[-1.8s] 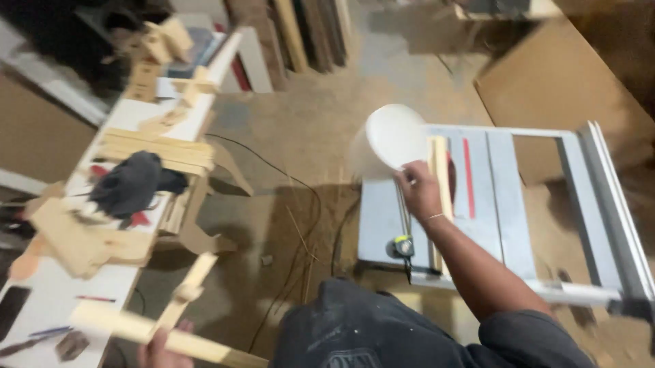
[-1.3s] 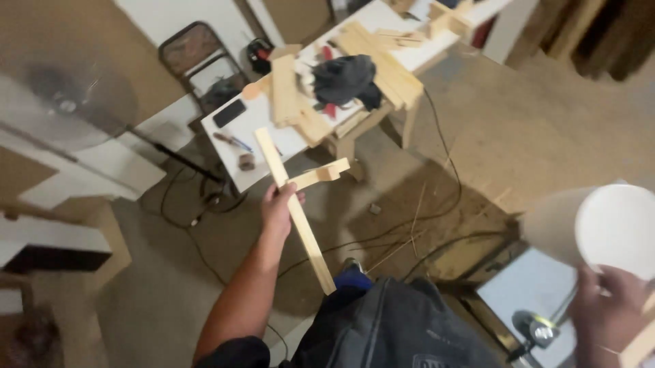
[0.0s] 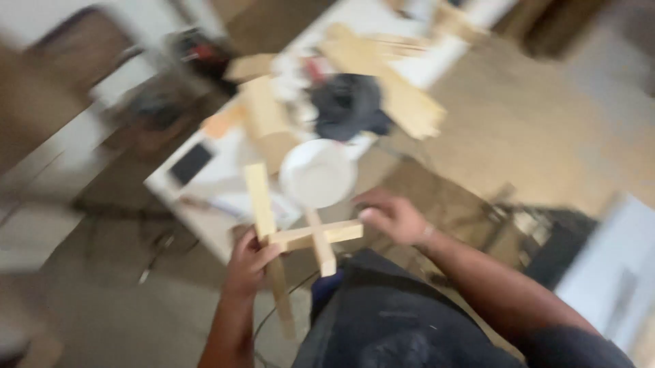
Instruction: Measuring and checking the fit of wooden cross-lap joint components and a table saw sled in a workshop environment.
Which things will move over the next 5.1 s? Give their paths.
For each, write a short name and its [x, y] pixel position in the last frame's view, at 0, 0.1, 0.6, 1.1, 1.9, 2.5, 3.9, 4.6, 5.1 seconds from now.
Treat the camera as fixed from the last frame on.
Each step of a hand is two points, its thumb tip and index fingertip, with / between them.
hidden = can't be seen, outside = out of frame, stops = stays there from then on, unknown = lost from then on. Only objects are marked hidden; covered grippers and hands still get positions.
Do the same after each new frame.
white plastic pot: [318, 175] [318, 175] [318, 175] [318, 175] [318, 175] [318, 175] [472, 341] [572, 301] outside
long pine strip: [270, 245] [289, 232] [414, 259] [555, 325] [585, 309] [322, 294] [404, 345] [393, 326] [435, 324]
wooden cross-lap piece: [318, 236] [341, 237] [453, 293] outside [646, 328] [348, 255] [468, 334] [452, 321] [491, 306]
left hand: [278, 250]/[272, 234] [301, 239]/[299, 223] [426, 268]/[423, 257] [582, 338]/[575, 319] [601, 326]/[585, 303] [318, 283]/[311, 272] [419, 348]/[403, 324] [405, 341]/[394, 317] [448, 322]/[436, 297]
right hand: [361, 210]/[353, 198] [367, 247]/[364, 242] [471, 313]/[467, 305] outside [592, 363]/[604, 348] [397, 266]/[391, 236] [518, 322]/[516, 309] [580, 285]/[587, 269] [631, 334]/[637, 334]

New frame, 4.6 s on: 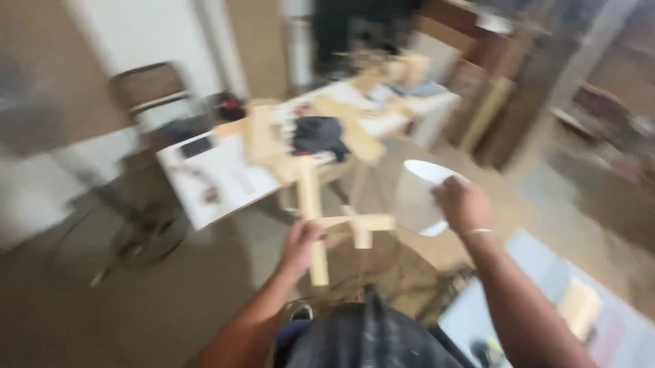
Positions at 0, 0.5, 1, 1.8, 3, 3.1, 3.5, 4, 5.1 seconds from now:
white plastic pot: [428, 196] [525, 272] [550, 267] [550, 267] [526, 264] [534, 240] [539, 86] [506, 87] [513, 92]
long pine strip: [312, 220] [338, 205] [406, 205] [409, 205] [368, 181] [371, 172] [403, 151] [408, 144] [413, 148]
wooden cross-lap piece: [356, 224] [379, 201] [458, 212] [464, 208] [415, 165] [418, 158] [456, 144] [466, 149] [470, 155]
left hand: [318, 227]/[316, 221] [345, 197]/[343, 191] [420, 196]/[415, 188] [427, 192]/[420, 194] [379, 168]/[379, 162] [383, 161]/[382, 153] [416, 140]/[411, 139] [424, 133]/[421, 131] [430, 141]/[427, 134]
right hand: [435, 191]/[442, 186] [509, 293]/[517, 297] [460, 238]/[483, 201] [470, 210]/[465, 199] [511, 274]/[508, 287] [520, 250]/[527, 261] [575, 90]/[588, 111] [549, 76]/[560, 90] [562, 87]/[560, 72]

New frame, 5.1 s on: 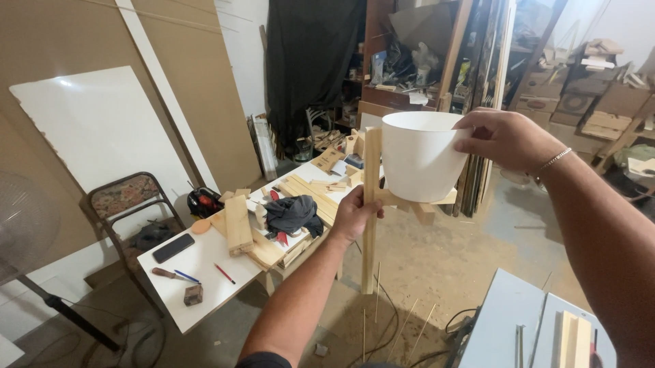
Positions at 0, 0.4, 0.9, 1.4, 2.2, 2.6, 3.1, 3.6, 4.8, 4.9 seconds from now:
white plastic pot: [424, 155] [423, 151] [484, 167] [510, 292] [522, 273] [522, 273] [522, 273] [512, 289] [433, 189] [434, 188]
long pine strip: [370, 210] [370, 206] [351, 227] [367, 247] [384, 251] [384, 250] [378, 247] [357, 240] [376, 246] [377, 246]
wooden cross-lap piece: [418, 206] [421, 205] [394, 214] [408, 235] [431, 239] [432, 234] [425, 228] [398, 216] [430, 241] [431, 241]
left hand: [382, 202]/[379, 196] [385, 202]/[378, 200] [364, 224]/[356, 220] [378, 236]/[371, 234] [397, 236]/[391, 236] [397, 231]/[392, 236] [389, 228]/[384, 234] [365, 221]/[364, 222] [390, 235]/[385, 237] [391, 234]/[386, 236]
right hand: [459, 146]/[455, 136] [466, 151]/[460, 134] [500, 195]/[508, 191] [511, 319]/[517, 318] [438, 246]/[433, 230] [442, 238]/[437, 225] [448, 246]/[459, 216] [508, 297]/[510, 310] [471, 184]/[469, 175] [471, 184]/[470, 177]

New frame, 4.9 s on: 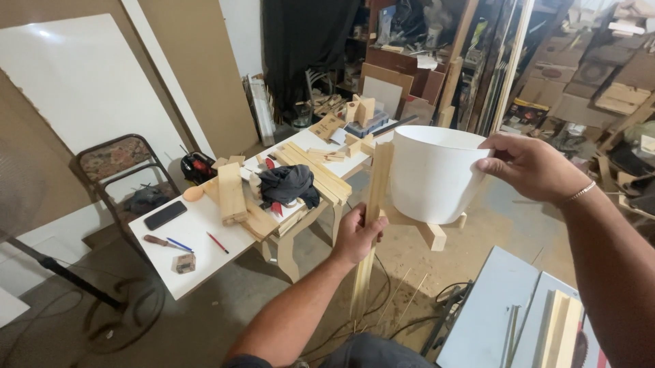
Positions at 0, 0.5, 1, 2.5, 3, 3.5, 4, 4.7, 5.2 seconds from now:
white plastic pot: [436, 173] [372, 170] [300, 128] [298, 142] stops
long pine strip: [369, 231] [289, 265] [217, 264] [390, 247] [397, 244] [397, 255] [395, 252] [389, 250] [376, 253]
wooden cross-lap piece: [428, 228] [324, 236] [250, 243] [427, 273] [400, 282] [397, 292] [396, 289] [390, 288] [381, 289]
yellow and black tape measure: hidden hidden hidden [504, 350] [550, 299] [549, 279] [546, 271] [540, 265] [520, 257]
left hand: [385, 220]/[380, 220] [296, 247]/[294, 250] [226, 260]/[225, 263] [404, 251]/[400, 246] [397, 255]/[391, 253] [395, 266]/[389, 263] [394, 264]/[389, 260] [388, 262]/[381, 255] [376, 264]/[371, 261]
right hand: [478, 169]/[477, 161] [393, 187]/[396, 184] [308, 144]/[311, 148] [486, 356]/[511, 361] [558, 335]/[532, 300] [558, 308]/[524, 282] [547, 299]/[516, 275] [538, 295]/[510, 271] [521, 286]/[494, 264]

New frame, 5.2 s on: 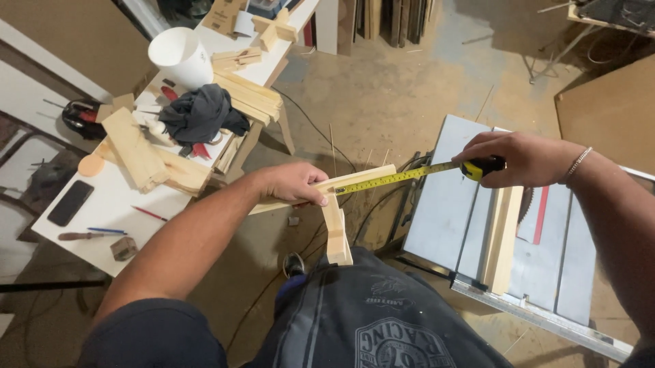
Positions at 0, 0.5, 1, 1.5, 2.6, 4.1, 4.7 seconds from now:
long pine strip: [320, 190] [296, 188] [239, 226] [265, 205] [373, 216] [463, 217] [467, 213]
wooden cross-lap piece: [336, 229] [330, 214] [287, 206] [309, 209] [415, 240] [569, 241] [573, 248]
yellow and black tape measure: [482, 167] [486, 167] [431, 237] [429, 238] [420, 328] [556, 287] [556, 287]
left hand: [324, 204]/[318, 200] [307, 195]/[306, 192] [252, 201]/[253, 200] [285, 194]/[280, 193] [404, 214]/[404, 214] [482, 201]/[478, 204] [492, 194]/[477, 195]
right hand: [483, 183]/[453, 163] [488, 182]/[470, 166] [424, 227]/[429, 217] [428, 219]/[427, 220] [411, 310]/[421, 308] [567, 259]/[572, 267] [495, 263]/[527, 250]

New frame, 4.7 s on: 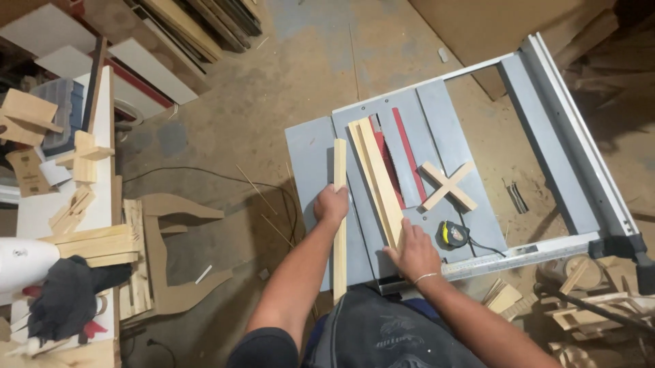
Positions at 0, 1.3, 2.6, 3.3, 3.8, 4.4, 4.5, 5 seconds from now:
long pine strip: [340, 219] [325, 214] hidden hidden hidden hidden hidden hidden
bundle of pine strips: [380, 189] [353, 213] [334, 230] [308, 274] [299, 311] [280, 307] [269, 309] [206, 275]
left hand: [346, 189]/[340, 193] [330, 208]/[323, 215] [333, 279]/[311, 236] [317, 274]/[288, 246] [327, 262]/[315, 289] [313, 263]/[308, 280] [307, 268]/[311, 280] [235, 313]/[230, 279]
right hand: [385, 252]/[405, 220] [363, 241]/[367, 228] [321, 286]/[315, 215] [288, 356]/[279, 304] outside outside outside/[263, 355] [305, 351]/[298, 321]

